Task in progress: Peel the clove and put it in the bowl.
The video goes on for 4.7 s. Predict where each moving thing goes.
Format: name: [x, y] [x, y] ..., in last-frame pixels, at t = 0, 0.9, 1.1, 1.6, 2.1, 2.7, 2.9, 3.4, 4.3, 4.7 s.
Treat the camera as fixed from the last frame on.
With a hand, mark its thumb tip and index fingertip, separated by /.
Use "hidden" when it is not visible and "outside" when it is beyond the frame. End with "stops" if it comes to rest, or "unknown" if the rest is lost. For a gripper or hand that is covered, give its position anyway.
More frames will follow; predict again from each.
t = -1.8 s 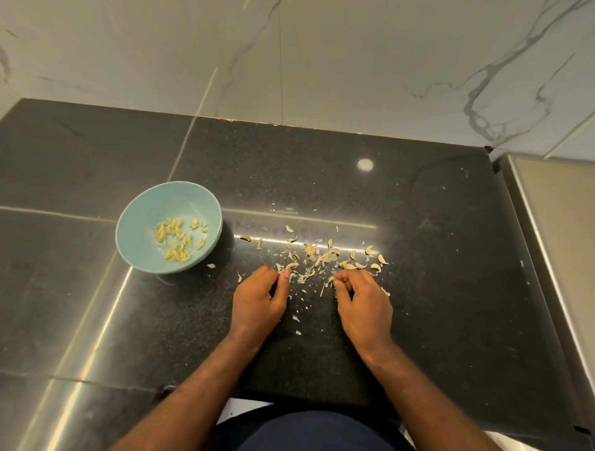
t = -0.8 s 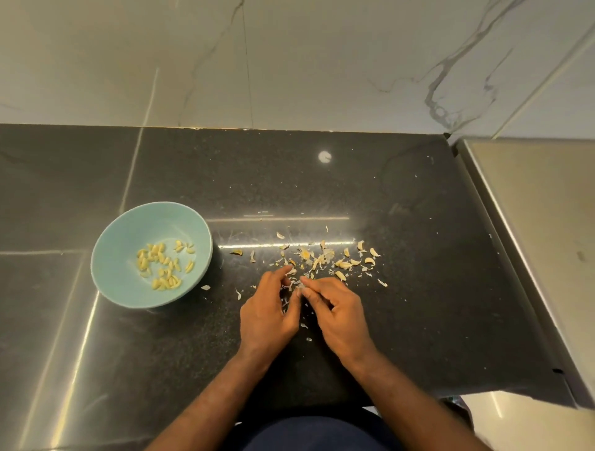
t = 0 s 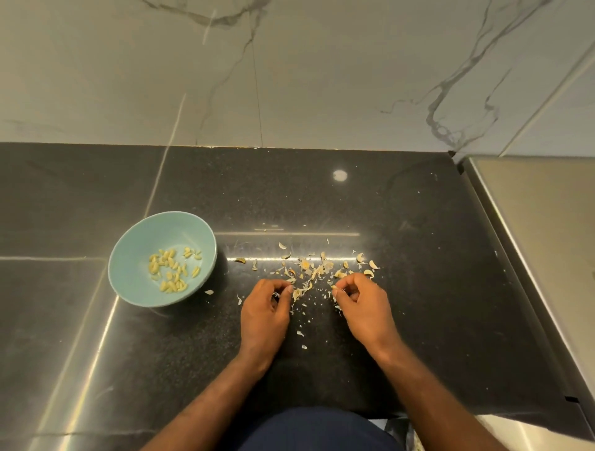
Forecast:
small garlic clove: hidden [321, 288] [323, 287] [311, 277] [298, 265] [270, 252] [273, 249] [309, 270] [303, 273] [298, 266]
slender garlic clove: hidden [325, 289] [326, 288] [320, 316] [318, 322] stops
left hand: [290, 288]/[292, 284] [319, 280]/[323, 294] [320, 278]/[322, 295] [285, 285]/[289, 302] [293, 259]/[300, 271] [272, 252]/[283, 265] [276, 250]/[286, 265] [306, 266]/[310, 267] [298, 274]/[301, 272] [291, 261]/[294, 262]
right hand: [336, 289]/[335, 288] [322, 294]/[321, 290] [324, 291]/[323, 289] [321, 314]/[322, 317] [320, 272]/[321, 271] [311, 279]/[303, 247] [304, 270]/[305, 264] [309, 271]/[308, 270] [303, 274]/[307, 285] [300, 263]/[298, 272]

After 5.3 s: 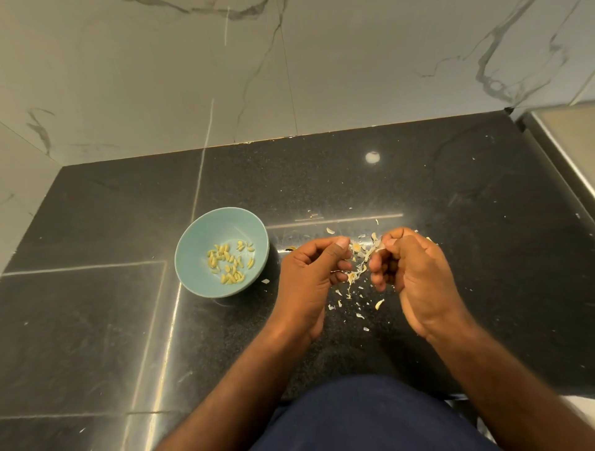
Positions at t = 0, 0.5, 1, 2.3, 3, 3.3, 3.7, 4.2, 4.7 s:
small garlic clove: [350, 245] [348, 246] [350, 249] [359, 252] [350, 255] [349, 257] [360, 249] [351, 247] [349, 249]
left hand: [345, 243]/[350, 242] [339, 243]/[345, 242] [343, 248]/[355, 253] [356, 254]/[355, 259] [345, 249]/[351, 269] [346, 244]/[352, 273] [363, 247]/[361, 271] [347, 233]/[354, 261] [341, 235]/[350, 265]
right hand: [383, 244]/[379, 253] [361, 249]/[361, 231] [357, 249]/[350, 252] [361, 252]/[360, 275] [358, 254]/[354, 256] [357, 256]/[353, 261] [359, 243]/[355, 274] [356, 249]/[353, 257] [352, 252]/[349, 245]

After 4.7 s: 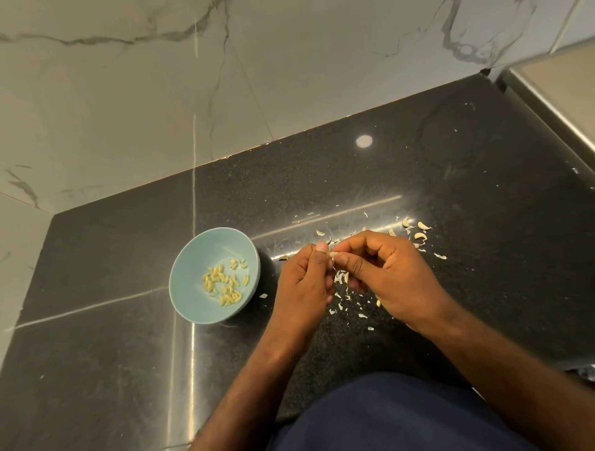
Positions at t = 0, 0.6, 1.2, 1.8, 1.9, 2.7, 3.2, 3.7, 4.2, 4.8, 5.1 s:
small garlic clove: [332, 255] [343, 247] [340, 254] [330, 248] [333, 250] [346, 245] [337, 253] [310, 270] [221, 275] hidden hidden
left hand: [322, 242]/[336, 271] [320, 252]/[320, 230] [336, 255]/[342, 250] [318, 241]/[337, 263] [321, 240]/[341, 261] [342, 240]/[341, 271] [331, 240]/[354, 276] [308, 272]/[313, 271] [220, 269]/[219, 272] [317, 275]/[325, 274] [365, 283]/[372, 290]
right hand: [335, 258]/[332, 252] [350, 249]/[341, 250] [344, 253]/[339, 250] [349, 249]/[341, 223] [337, 261]/[327, 232] [351, 239]/[355, 275] [340, 257]/[335, 257] [310, 271]/[310, 278] [325, 264]/[328, 270] [402, 256]/[385, 258] [380, 303]/[371, 293]

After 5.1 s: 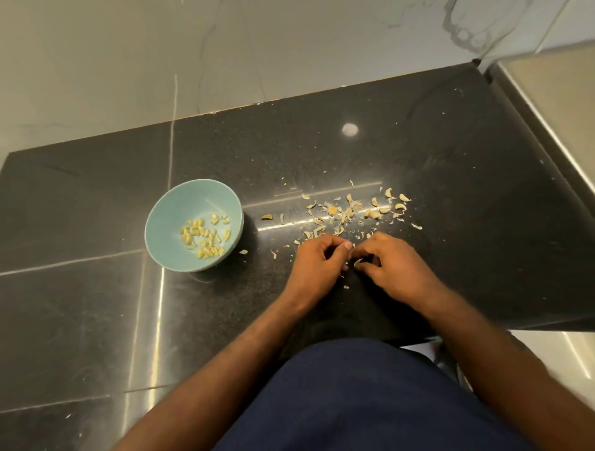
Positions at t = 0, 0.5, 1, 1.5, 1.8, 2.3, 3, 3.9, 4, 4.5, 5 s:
slender garlic clove: [358, 262] [354, 246] [347, 235] [350, 228] [353, 226] [359, 222] [344, 207] [354, 218] [350, 222] [340, 239] [339, 240]
left hand: [346, 243]/[352, 250] [353, 247]/[348, 241] [337, 231]/[342, 235] [346, 232]/[346, 230] [346, 227]/[349, 229] [351, 222]/[352, 220] [339, 212]/[347, 223] [347, 224]/[352, 219] [347, 227]/[349, 229] [343, 239]/[330, 252] [334, 232]/[341, 256]
right hand: [357, 265]/[350, 255] [354, 249]/[345, 241] [351, 237]/[346, 236] [353, 231]/[352, 231] [355, 225]/[358, 230] [357, 219]/[357, 227] [352, 226]/[348, 208] [353, 218]/[347, 234] [352, 219]/[349, 240] [341, 238]/[339, 262] [344, 242]/[342, 250]

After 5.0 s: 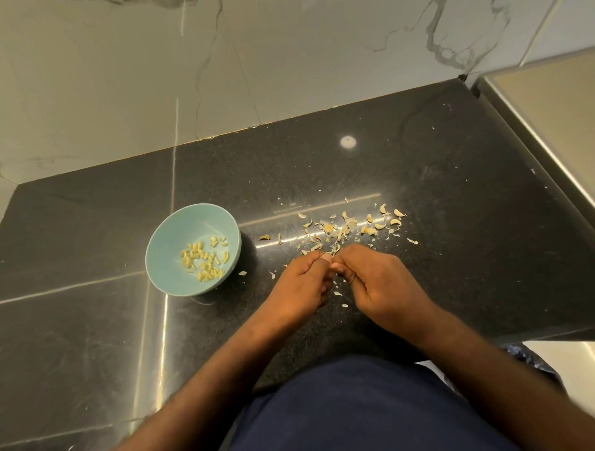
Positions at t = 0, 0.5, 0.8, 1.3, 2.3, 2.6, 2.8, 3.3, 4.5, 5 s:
slender garlic clove: [332, 261] [331, 254] [335, 250] [329, 246] [339, 238] [336, 239] [334, 232] [329, 246] [327, 234] [328, 236]
left hand: [328, 253]/[336, 276] [327, 247]/[333, 273] [334, 249]/[327, 268] [325, 234]/[331, 264] [340, 238]/[333, 250] [333, 237]/[327, 247] [332, 228]/[330, 251] [326, 244]/[328, 259] [315, 226]/[322, 250] [325, 230]/[333, 245]
right hand: [338, 263]/[337, 270] [333, 254]/[335, 276] [334, 249]/[340, 277] [334, 246]/[334, 260] [340, 232]/[340, 255] [336, 235]/[339, 260] [336, 228]/[337, 254] [336, 246]/[333, 249] [337, 232]/[331, 236] [330, 239]/[324, 232]

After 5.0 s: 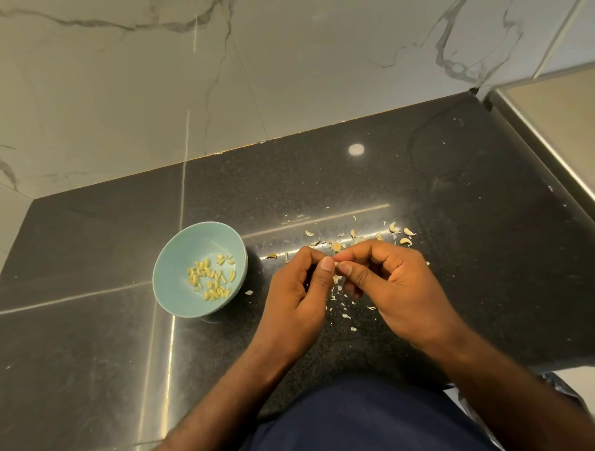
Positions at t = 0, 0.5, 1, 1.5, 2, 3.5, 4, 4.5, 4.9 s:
left hand: [332, 258]/[341, 273] [337, 264]/[344, 268] [340, 267]/[348, 267] [332, 265]/[339, 270] [328, 263]/[337, 270] [336, 276]/[335, 284] [329, 262]/[335, 256] [339, 269]/[339, 273] [333, 264]/[339, 292]
right hand: [338, 266]/[332, 260] [343, 266]/[338, 260] [349, 268]/[343, 266] [349, 258]/[356, 268] [341, 266]/[334, 264] [339, 278]/[340, 283] [345, 267]/[340, 267] [347, 263]/[343, 285] [341, 271]/[340, 277]

